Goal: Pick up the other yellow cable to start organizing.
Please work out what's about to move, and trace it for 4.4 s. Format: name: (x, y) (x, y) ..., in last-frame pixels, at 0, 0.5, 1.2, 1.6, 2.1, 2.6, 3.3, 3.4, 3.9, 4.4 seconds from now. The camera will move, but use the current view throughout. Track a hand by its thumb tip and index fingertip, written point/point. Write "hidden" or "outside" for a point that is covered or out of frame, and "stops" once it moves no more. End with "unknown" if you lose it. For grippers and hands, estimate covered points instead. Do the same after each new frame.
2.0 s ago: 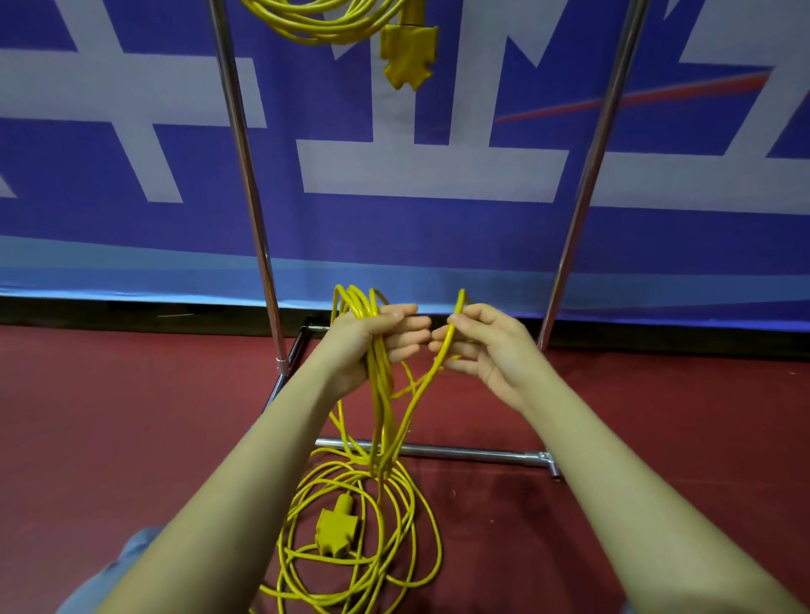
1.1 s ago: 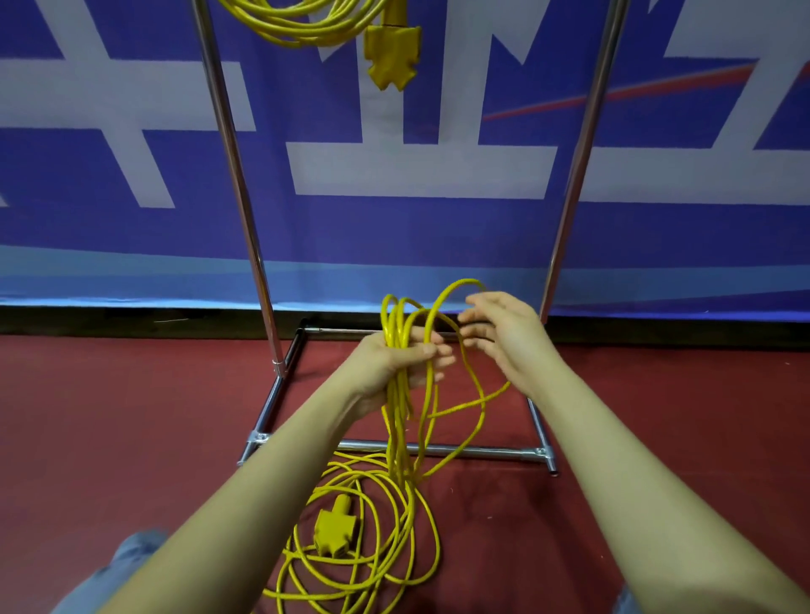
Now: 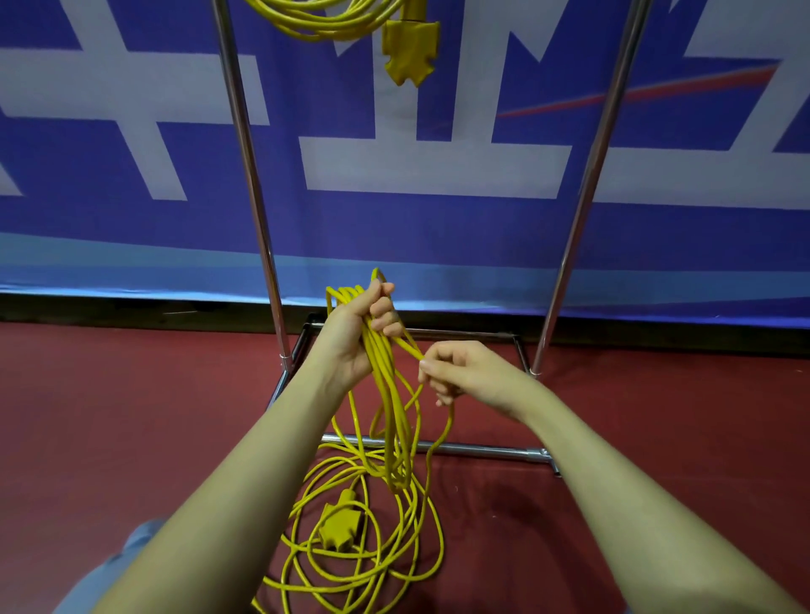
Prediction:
yellow extension cable: (394, 424) (389, 431) (353, 425) (354, 428) (358, 428) (374, 423) (386, 424) (367, 422) (378, 420) (374, 421)
left hand: (381, 280)/(394, 287) (382, 279)/(399, 285) (424, 322)/(412, 341) (430, 353)/(445, 361) (415, 321)/(417, 332) (377, 275)/(384, 280) (355, 267)/(377, 262) (363, 269)/(385, 261) (376, 279)/(387, 265) (370, 272)/(392, 268)
right hand: (418, 362)/(420, 380) (408, 356)/(414, 386) (441, 320)/(435, 312) (455, 319)/(446, 308) (440, 328)/(433, 299) (381, 349)/(354, 381) (387, 378)/(381, 379) (391, 376)/(387, 372) (379, 357)/(387, 344) (399, 342)/(392, 350)

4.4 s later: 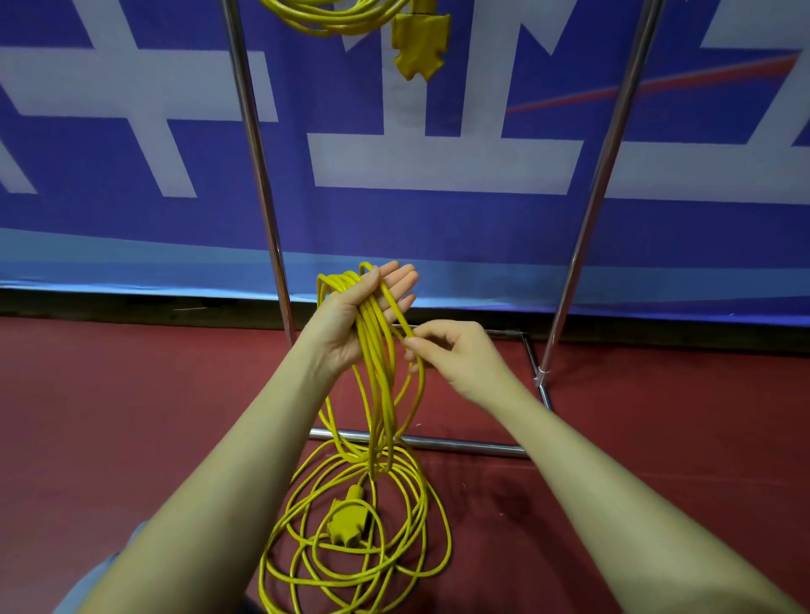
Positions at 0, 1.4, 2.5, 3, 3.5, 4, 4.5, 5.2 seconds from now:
yellow extension cable: (383, 418) (378, 420) (370, 413) (354, 420) (408, 423) (398, 418) (353, 425) (415, 418)
left hand: (380, 268)/(402, 265) (356, 261)/(367, 268) (363, 255)/(355, 295) (412, 328)/(422, 342) (452, 357)/(467, 341) (399, 288)/(403, 275) (407, 336)/(425, 332) (421, 298)/(427, 287)
right hand: (408, 339)/(402, 347) (417, 383)/(418, 396) (439, 373)/(439, 390) (488, 279)/(472, 294) (520, 253)/(469, 267) (418, 362)/(414, 369) (466, 300)/(458, 301) (451, 332)/(446, 338)

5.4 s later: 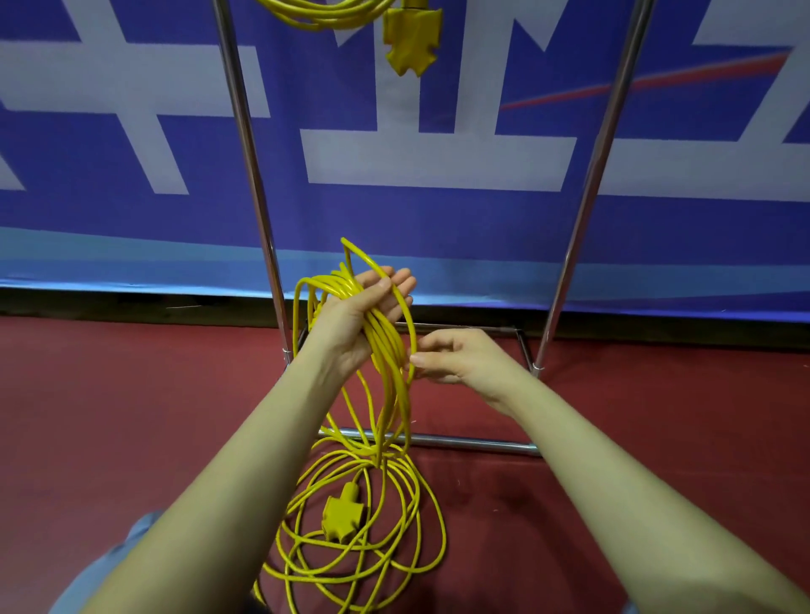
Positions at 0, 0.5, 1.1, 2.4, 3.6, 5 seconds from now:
yellow extension cable: (392, 415) (358, 419) (405, 420) (371, 420) (357, 410) (396, 414)
left hand: (391, 281)/(396, 271) (406, 335)/(423, 330) (409, 304)/(413, 295) (359, 276)/(368, 286) (352, 264)/(362, 279) (430, 331)/(442, 321)
right hand: (407, 358)/(408, 360) (468, 290)/(462, 289) (428, 343)/(420, 348) (393, 353)/(392, 374) (430, 368)/(446, 391) (460, 290)/(440, 300)

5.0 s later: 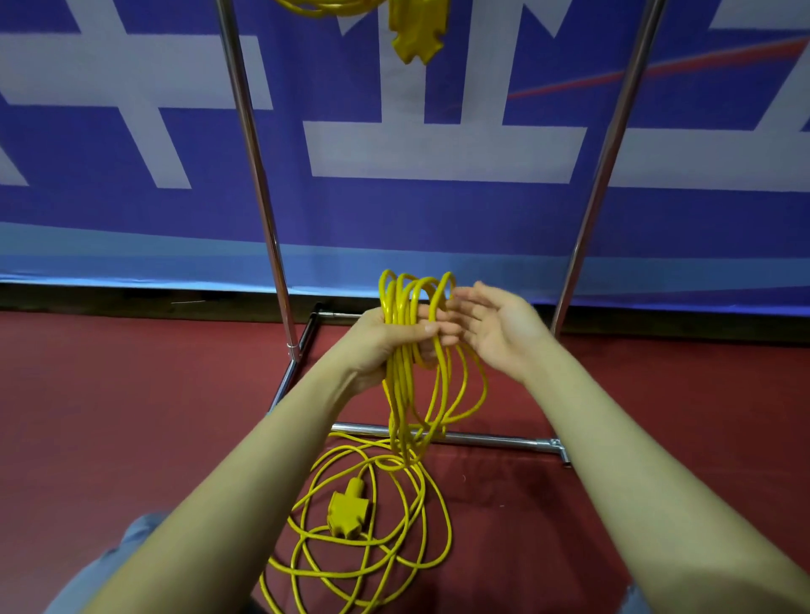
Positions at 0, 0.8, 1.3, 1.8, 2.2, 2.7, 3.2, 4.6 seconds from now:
yellow extension cable: (402, 411) (374, 419) (424, 415) (397, 413) (371, 413) (408, 414) (383, 409) (382, 416)
left hand: (437, 328)/(449, 317) (419, 338)/(437, 338) (454, 328)/(463, 318) (389, 276)/(394, 263) (413, 335)/(430, 326) (442, 346)/(452, 331) (386, 280)/(396, 268) (383, 279)/(400, 277)
right hand: (467, 286)/(447, 296) (470, 271)/(451, 272) (482, 288)/(474, 293) (416, 350)/(421, 347) (463, 295)/(465, 296) (484, 287)/(484, 292) (420, 346)/(418, 348) (415, 339)/(412, 367)

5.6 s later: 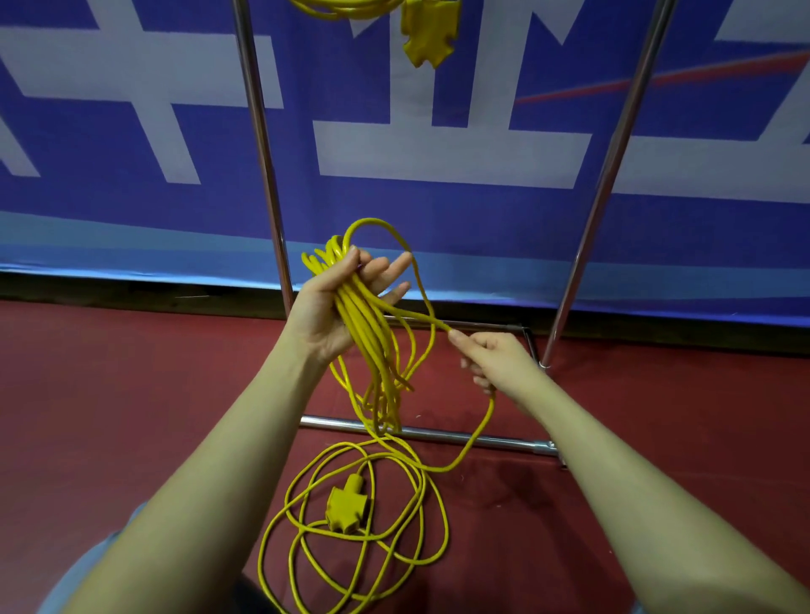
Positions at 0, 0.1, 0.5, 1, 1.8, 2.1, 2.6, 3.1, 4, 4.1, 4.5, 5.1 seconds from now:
yellow extension cable: (385, 395) (383, 391) (355, 403) (395, 411) (393, 402) (418, 405) (392, 397) (389, 402) (403, 395) (400, 396) (396, 393) (416, 404)
left hand: (363, 248)/(368, 263) (366, 248)/(370, 263) (382, 266)/(385, 286) (404, 298)/(424, 233) (449, 343)/(468, 331) (455, 334)/(464, 326) (401, 278)/(412, 269) (431, 346)/(450, 319) (405, 280)/(409, 268) (398, 275)/(401, 263) (397, 278)/(410, 265) (456, 346)/(460, 336)
right hand: (448, 332)/(464, 364) (453, 329)/(472, 369) (463, 320)/(471, 327) (468, 301)/(485, 324) (531, 233)/(468, 245) (504, 252)/(468, 267) (423, 347)/(421, 344) (504, 252)/(492, 254) (425, 360)/(432, 352) (420, 346)/(425, 336) (431, 326)/(429, 329) (475, 273)/(471, 276)

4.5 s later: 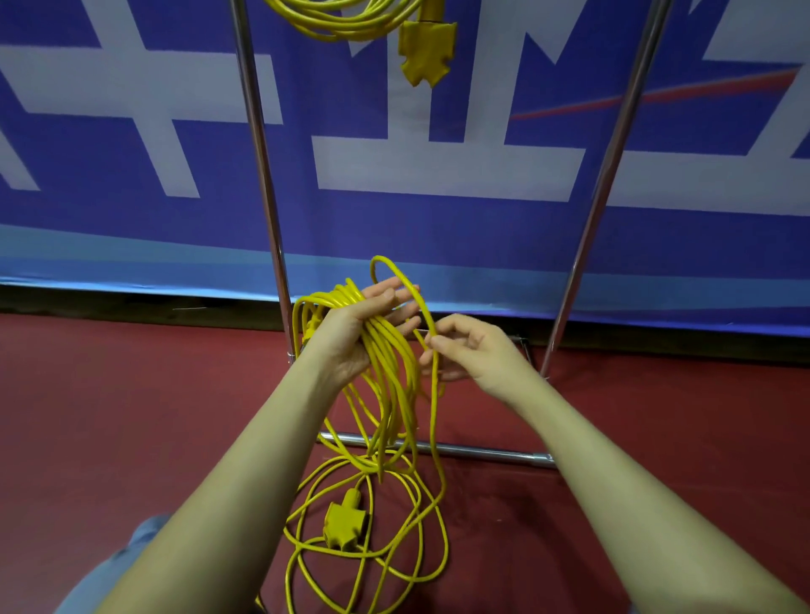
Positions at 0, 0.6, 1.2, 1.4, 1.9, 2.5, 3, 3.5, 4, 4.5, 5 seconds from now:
yellow extension cable: (395, 408) (415, 419) (399, 414) (392, 418) (403, 424) (378, 415) (368, 413) (366, 412) (375, 411) (377, 421) (372, 405)
left hand: (395, 293)/(408, 280) (455, 360)/(459, 351) (400, 298)/(414, 287) (413, 317)/(432, 311) (447, 348)/(455, 352) (378, 284)/(395, 274) (358, 264)/(361, 273) (349, 272)/(376, 274) (366, 277)/(386, 275) (358, 269)/(376, 271) (362, 266)/(373, 246)
right hand: (430, 341)/(428, 344) (473, 288)/(469, 290) (433, 337)/(431, 338) (441, 315)/(434, 318) (452, 302)/(451, 307) (400, 366)/(407, 361) (408, 354)/(398, 369) (407, 385)/(421, 416) (406, 350)/(393, 355) (407, 377)/(399, 389) (403, 383)/(409, 408)

